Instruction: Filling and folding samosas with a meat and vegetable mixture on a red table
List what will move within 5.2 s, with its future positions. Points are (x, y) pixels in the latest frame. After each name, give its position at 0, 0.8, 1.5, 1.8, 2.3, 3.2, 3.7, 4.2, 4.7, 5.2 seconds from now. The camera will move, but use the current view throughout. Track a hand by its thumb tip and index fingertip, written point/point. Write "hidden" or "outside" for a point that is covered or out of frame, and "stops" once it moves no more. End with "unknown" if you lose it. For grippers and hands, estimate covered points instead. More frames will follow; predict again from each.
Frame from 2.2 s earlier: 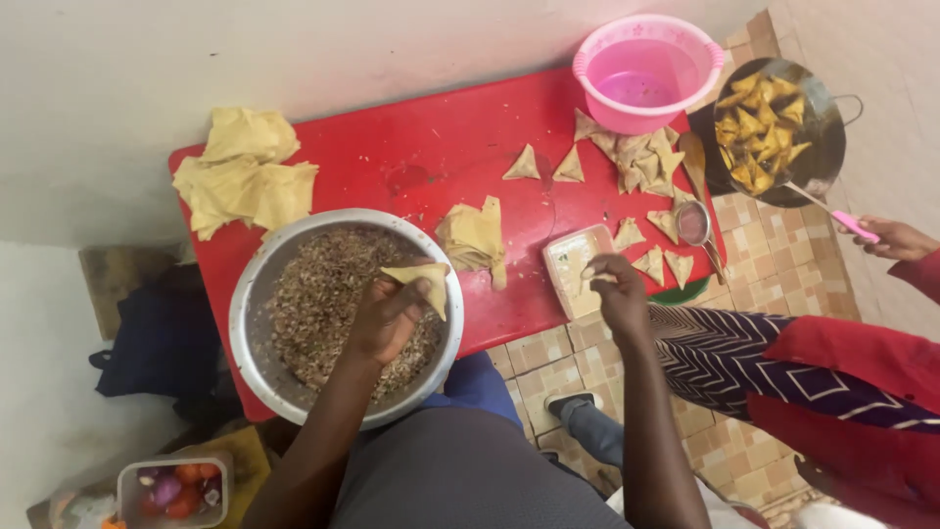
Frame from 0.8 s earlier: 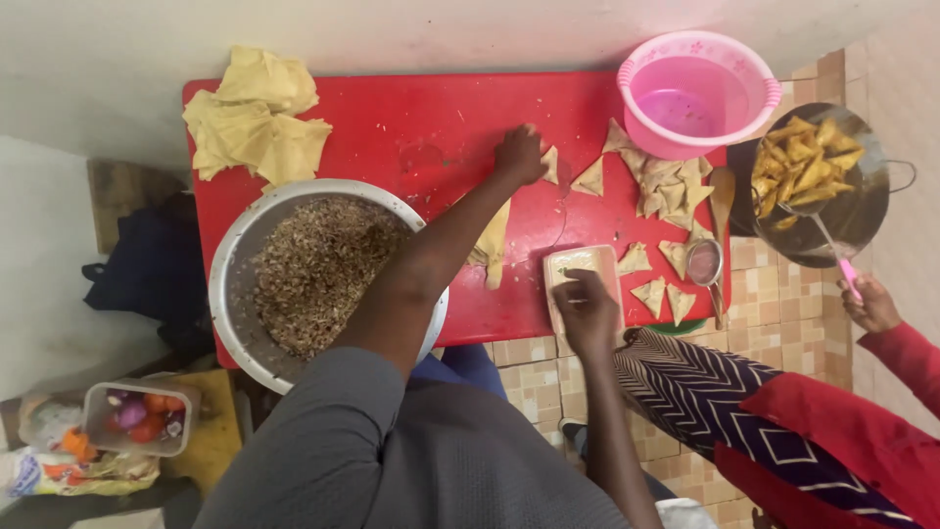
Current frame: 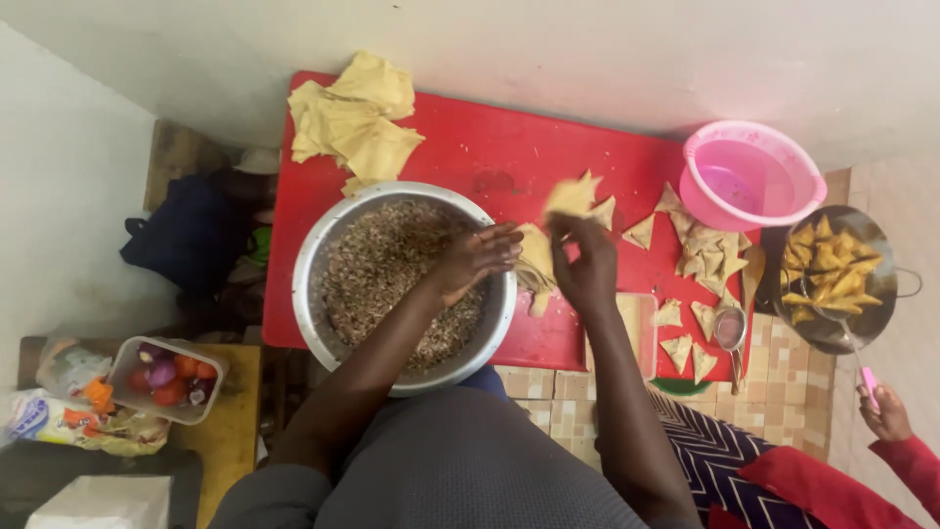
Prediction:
samosa pastry: (568, 201) (405, 271) (372, 289) (372, 305) (373, 301) (323, 272) (336, 265) (377, 270) (384, 285) (385, 294)
small metal spoon: hidden hidden hidden hidden hidden hidden hidden (446, 261) (418, 266) hidden
left hand: (512, 256)/(517, 224) (405, 289)/(408, 241) (378, 314)/(374, 248) (395, 356)/(391, 268) (408, 304)/(408, 270) (349, 329)/(340, 252) (364, 318)/(338, 232) (385, 312)/(371, 232) (388, 318)/(387, 262) (405, 337)/(403, 267)
right hand: (552, 234)/(551, 218) (419, 277)/(414, 250) (372, 265)/(374, 261) (356, 251)/(346, 239) (350, 269)/(356, 244) (444, 314)/(444, 302) (419, 307)/(417, 305) (442, 286)/(442, 278) (417, 291)/(419, 285) (388, 272)/(403, 246)

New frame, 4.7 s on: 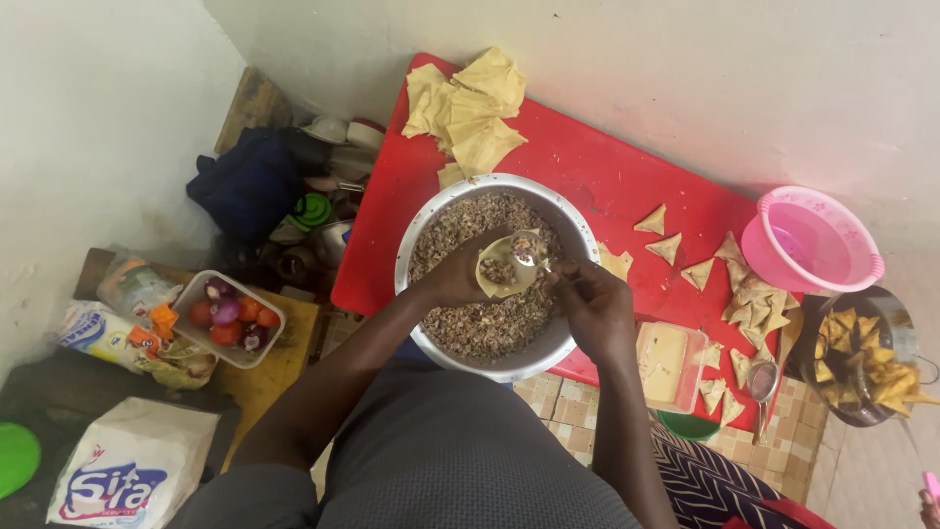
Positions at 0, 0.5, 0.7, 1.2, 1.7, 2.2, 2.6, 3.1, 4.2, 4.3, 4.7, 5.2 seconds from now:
samosa pastry: (505, 266) (515, 273) (514, 256) (517, 253) (525, 281) (575, 286) (581, 267) (603, 276) (609, 284) (614, 296) (689, 253) (685, 237)
small metal spoon: (530, 256) hidden hidden hidden hidden hidden (509, 300) stops
left hand: (504, 297)/(511, 244) (521, 318)/(523, 253) (530, 304)/(526, 260) (529, 285)/(533, 270) (550, 321)/(560, 292) (579, 283)/(579, 272) (584, 273)/(579, 259) (604, 278)/(606, 263) (601, 304)/(611, 256) (606, 310)/(615, 294) (702, 278)/(696, 269) (682, 232)/(686, 215)
right hand: (551, 277)/(551, 271) (535, 252)/(552, 232) (548, 269)/(556, 242) (520, 288)/(519, 234) (540, 287)/(538, 268) (603, 298)/(624, 279) (656, 397)/(653, 380) (687, 383)/(692, 369) (609, 300)/(639, 280) (613, 311)/(641, 289) (699, 364)/(720, 346) (670, 338)/(676, 329)

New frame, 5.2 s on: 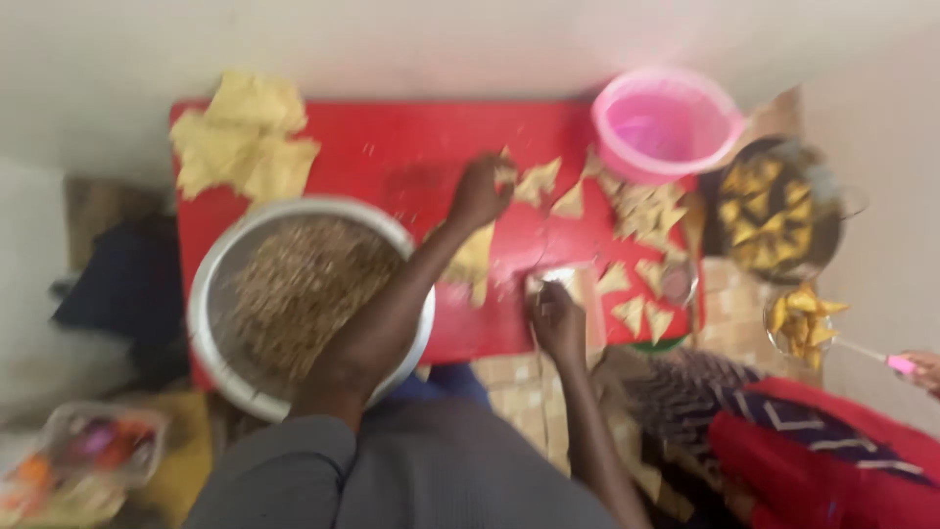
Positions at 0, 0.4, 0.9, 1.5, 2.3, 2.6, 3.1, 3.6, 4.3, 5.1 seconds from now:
samosa pastry: hidden hidden (420, 211) (348, 275) (285, 327) (288, 303) (212, 304) (266, 289) (276, 301) (285, 334)
small metal spoon: (389, 310) (389, 310) (389, 310) (389, 310) hidden hidden hidden (361, 294) (355, 277) hidden
left hand: (510, 182)/(509, 162) (354, 244)/(355, 234) (386, 286)/(392, 251) (326, 261)/(342, 255) (323, 371)/(326, 277) (298, 347)/(288, 265) (233, 352)/(206, 256) (285, 335)/(260, 260) (281, 345)/(269, 269) (309, 380)/(308, 303)
right hand: (534, 296)/(541, 283) (478, 264)/(477, 241) (424, 251)/(418, 234) (352, 271)/(359, 248) (264, 276)/(244, 250) (320, 244)/(309, 238) (347, 303)/(348, 299) (367, 319)/(355, 307) (346, 314)/(342, 310) (274, 326)/(284, 298)

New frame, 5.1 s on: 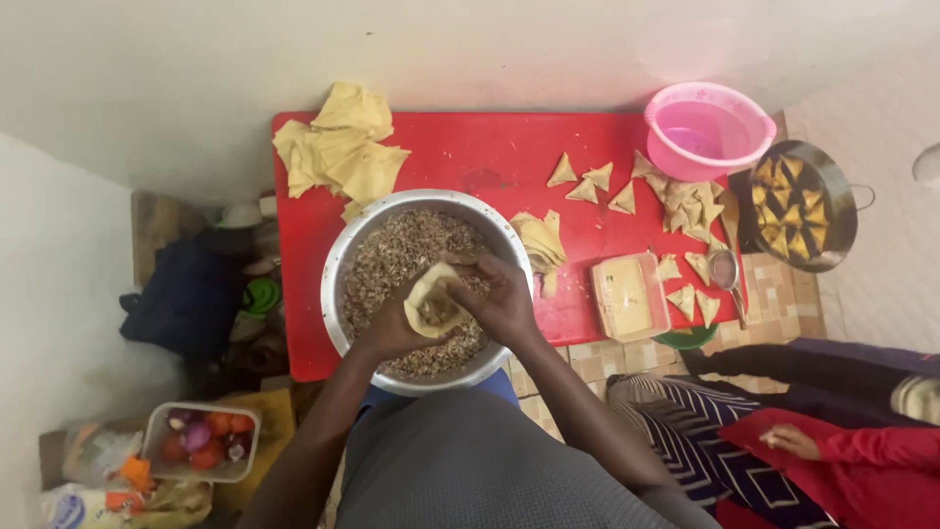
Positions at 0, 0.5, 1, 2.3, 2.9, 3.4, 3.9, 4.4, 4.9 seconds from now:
samosa pastry: (435, 301) (465, 263) (500, 261) (528, 274) (568, 265) (513, 270) (554, 280) (515, 283) (536, 277)
pink plastic basin: (708, 132) (708, 132) (708, 132) (858, 298) (791, 433) (846, 442) (843, 444) (864, 424) (830, 462)
left hand: (448, 348)/(441, 279) (480, 300)/(471, 272) (525, 286)/(524, 270) (548, 299)/(546, 290) (586, 293)/(581, 285) (526, 301)/(540, 293) (574, 306)/(575, 299) (538, 310)/(539, 290) (558, 299)/(561, 287)
right hand: (439, 288)/(447, 263) (505, 310)/(490, 261) (522, 270)/(516, 245) (829, 345)/(829, 347) (765, 447)/(757, 454) (827, 463)/(817, 468) (844, 465)/(840, 469) (860, 446)/(846, 455) (704, 249)/(722, 233)

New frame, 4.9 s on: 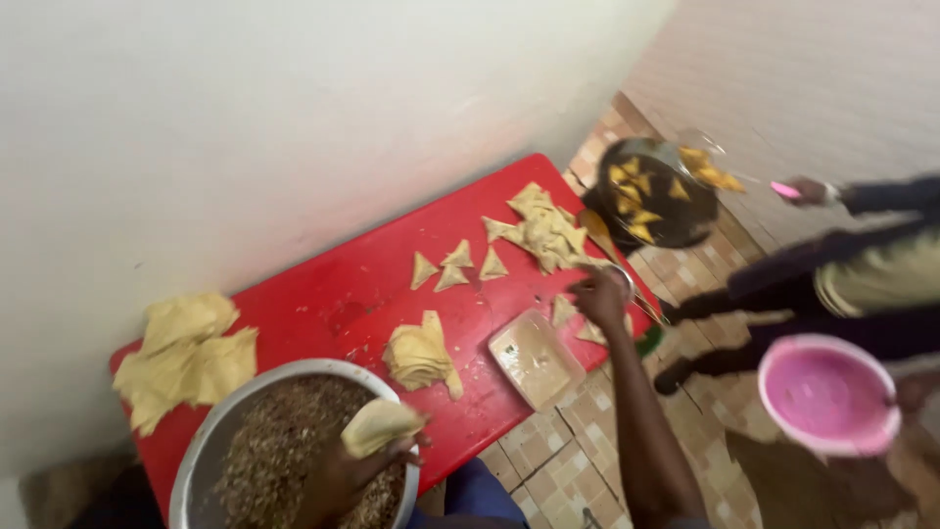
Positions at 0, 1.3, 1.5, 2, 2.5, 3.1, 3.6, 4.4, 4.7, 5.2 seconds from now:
samosa pastry: (380, 426) (352, 445) (345, 430) (342, 428) (351, 448) (343, 428) (471, 297) (474, 256) stops
left hand: (408, 442)/(417, 419) (343, 443)/(345, 428) (338, 432)/(338, 416) (350, 427)/(348, 407) (340, 467)/(345, 420) (334, 428)/(321, 394) (485, 302)/(467, 304) (331, 389)/(327, 384) (303, 461)/(306, 452) (327, 428)/(329, 386)
right hand: (570, 292)/(581, 268) (426, 419)/(421, 401) (541, 406)/(533, 387) (552, 394)/(541, 390) (421, 440)/(421, 412) (346, 454)/(366, 407) (521, 395)/(524, 371) (444, 361)/(437, 336) (440, 348)/(432, 334) (357, 386)/(355, 366)

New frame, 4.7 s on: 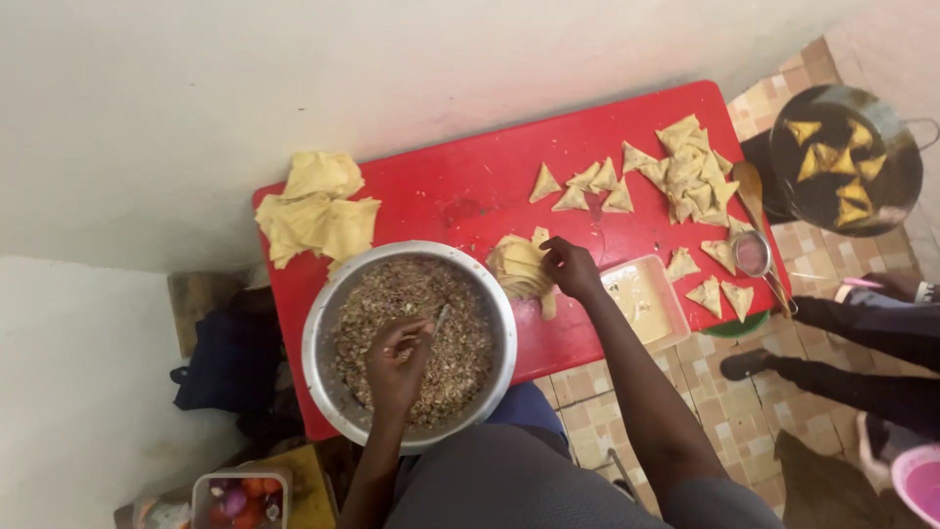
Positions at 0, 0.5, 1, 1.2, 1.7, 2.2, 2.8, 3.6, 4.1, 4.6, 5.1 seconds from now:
samosa pastry: hidden (459, 284) (430, 309) (418, 324) (380, 338) (299, 350) (336, 329) (395, 348) (368, 314) (400, 317) (456, 327)
small metal spoon: (439, 319) hidden hidden hidden hidden hidden (409, 343) hidden hidden hidden hidden
left hand: (428, 326)/(430, 319) (461, 303)/(461, 266) (417, 308)/(424, 290) (416, 323)/(401, 303) (415, 401)/(372, 303) (355, 412)/(333, 333) (357, 371)/(328, 299) (419, 384)/(412, 322) (415, 348)/(403, 304) (428, 339)/(433, 319) (443, 293)/(476, 272)
right hand: (547, 261)/(542, 246) (493, 273)/(492, 255) (435, 315)/(434, 285) (421, 316)/(419, 291) (357, 293)/(351, 282) (428, 339)/(434, 332) (456, 344)/(448, 333) (387, 328)/(397, 303) (405, 357)/(367, 301) (423, 324)/(425, 283) (472, 331)/(469, 304)

